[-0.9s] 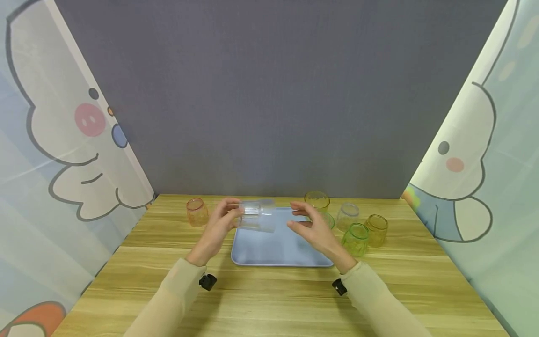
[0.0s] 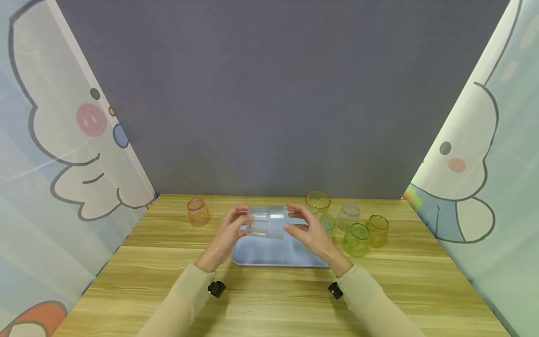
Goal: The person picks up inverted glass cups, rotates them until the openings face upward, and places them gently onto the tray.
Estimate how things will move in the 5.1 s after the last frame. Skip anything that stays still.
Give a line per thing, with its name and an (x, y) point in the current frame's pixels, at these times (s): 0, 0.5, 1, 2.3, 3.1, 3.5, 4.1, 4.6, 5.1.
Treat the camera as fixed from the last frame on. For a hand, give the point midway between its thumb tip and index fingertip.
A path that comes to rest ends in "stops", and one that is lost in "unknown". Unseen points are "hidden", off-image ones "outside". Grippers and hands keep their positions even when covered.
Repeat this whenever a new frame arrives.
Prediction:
large clear glass cup: (267, 222) (269, 224) (272, 224) (274, 223) (275, 219) (277, 218) (277, 216) (280, 216) (282, 216)
left hand: (249, 215) (251, 217) (254, 218) (257, 216) (251, 213) (247, 210) (239, 206) (231, 203) (224, 199)

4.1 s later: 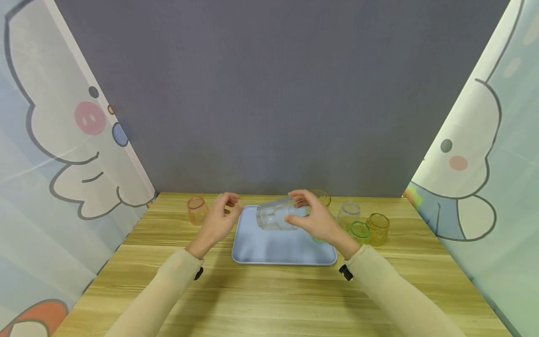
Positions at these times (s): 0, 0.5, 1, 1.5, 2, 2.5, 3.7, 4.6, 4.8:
large clear glass cup: (277, 214) (280, 214) (282, 215) (284, 217) (284, 219) (286, 218) (288, 221) stops
left hand: (239, 204) (231, 201) (224, 198) (215, 194) (209, 194) (202, 194) (197, 197) (198, 202) (197, 203)
right hand: (286, 209) (286, 209) (286, 211) (285, 213) (283, 216) (284, 216) (282, 223) stops

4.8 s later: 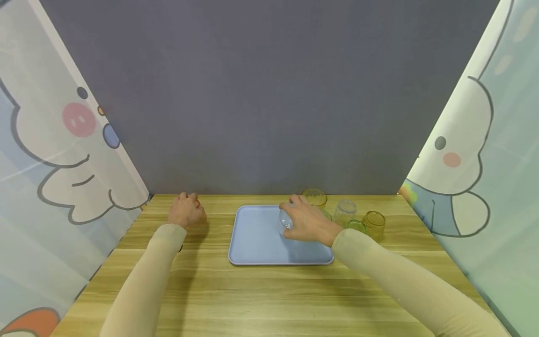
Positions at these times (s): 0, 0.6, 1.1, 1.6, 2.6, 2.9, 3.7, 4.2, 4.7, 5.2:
large clear glass cup: (287, 219) (288, 214) (286, 210) stops
right hand: (281, 223) (282, 218) (279, 215) (279, 208) (280, 202) (279, 202) (280, 204) (280, 204) (291, 201) (299, 209)

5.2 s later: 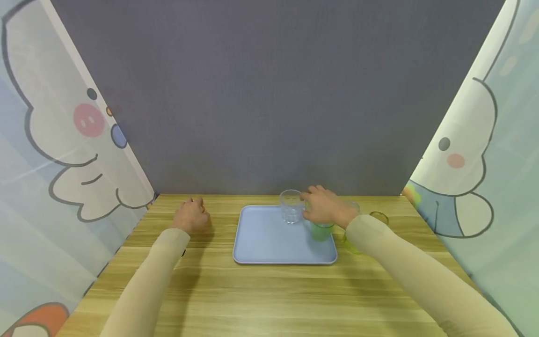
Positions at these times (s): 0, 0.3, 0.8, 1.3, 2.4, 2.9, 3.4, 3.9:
small pink glass cup: (205, 220) (204, 220) (209, 219) (216, 214) (236, 212) (242, 209) (245, 207) (250, 209)
left hand: (199, 212) (199, 212) (206, 209) (212, 207) (231, 208) (234, 204) (233, 201) (238, 203)

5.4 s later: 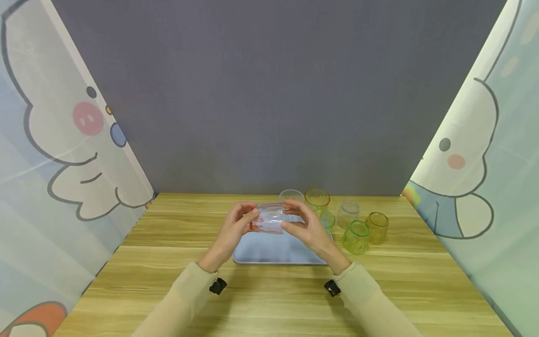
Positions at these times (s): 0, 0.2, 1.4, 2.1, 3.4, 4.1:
small pink glass cup: (268, 218) (269, 218) (276, 217) (279, 214) (287, 207) (291, 208)
left hand: (255, 211) (258, 212) (261, 212) (258, 220) (251, 251) (246, 269)
right hand: (283, 215) (282, 215) (287, 214) (289, 210) stops

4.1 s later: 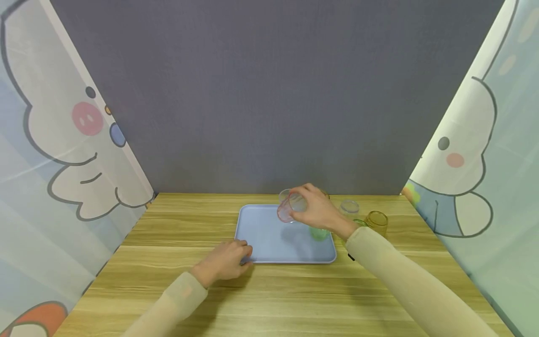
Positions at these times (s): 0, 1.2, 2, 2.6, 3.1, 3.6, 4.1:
small pink glass cup: (291, 208) (293, 218) (294, 224) stops
right hand: (289, 205) (285, 217) (288, 222) (290, 219) (299, 214) (317, 211) (334, 215)

